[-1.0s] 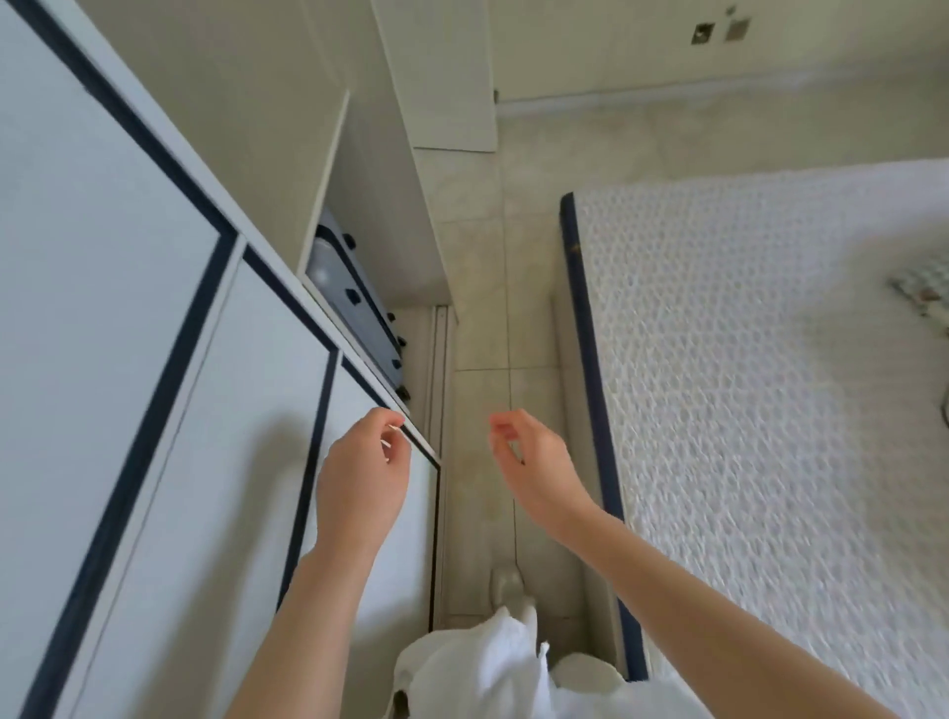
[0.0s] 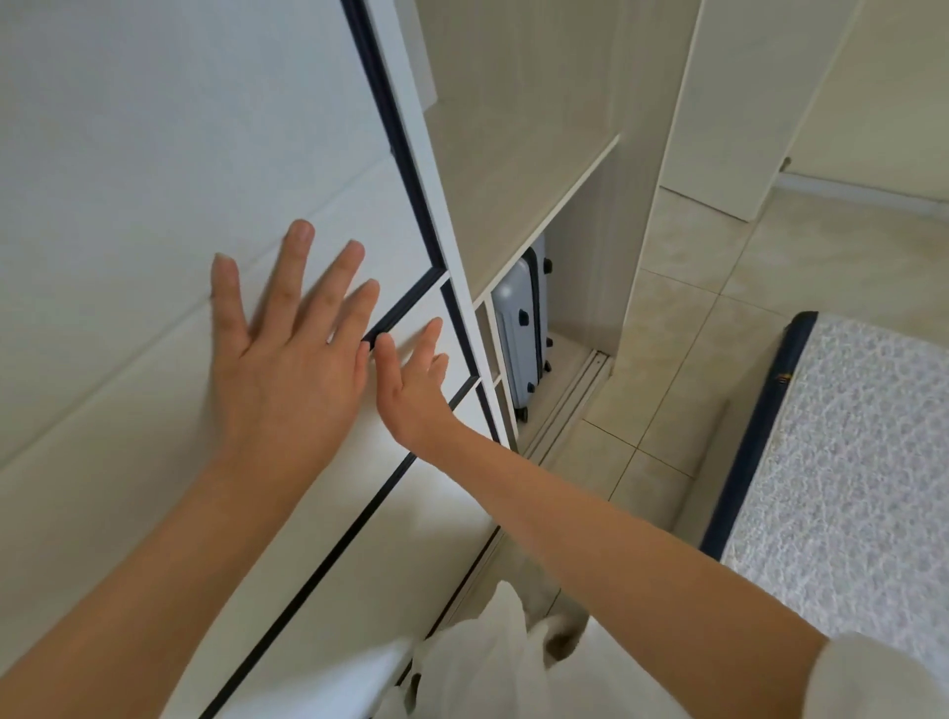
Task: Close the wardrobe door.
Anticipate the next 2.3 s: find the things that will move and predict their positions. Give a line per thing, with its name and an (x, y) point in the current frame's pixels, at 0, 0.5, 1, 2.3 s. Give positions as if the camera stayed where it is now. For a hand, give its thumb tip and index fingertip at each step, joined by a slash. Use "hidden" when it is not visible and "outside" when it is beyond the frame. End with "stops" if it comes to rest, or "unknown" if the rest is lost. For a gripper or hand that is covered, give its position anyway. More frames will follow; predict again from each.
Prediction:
white sliding wardrobe door with dark trim: (200, 385) (260, 337) (343, 239) (511, 82)
left hand: (356, 323)/(353, 262) (410, 278)/(435, 198) (507, 207)/(527, 122) (666, 45)/outside
right hand: (376, 337)/(431, 317) (436, 283)/(474, 271) (507, 223)/(530, 211) (641, 79)/(651, 78)

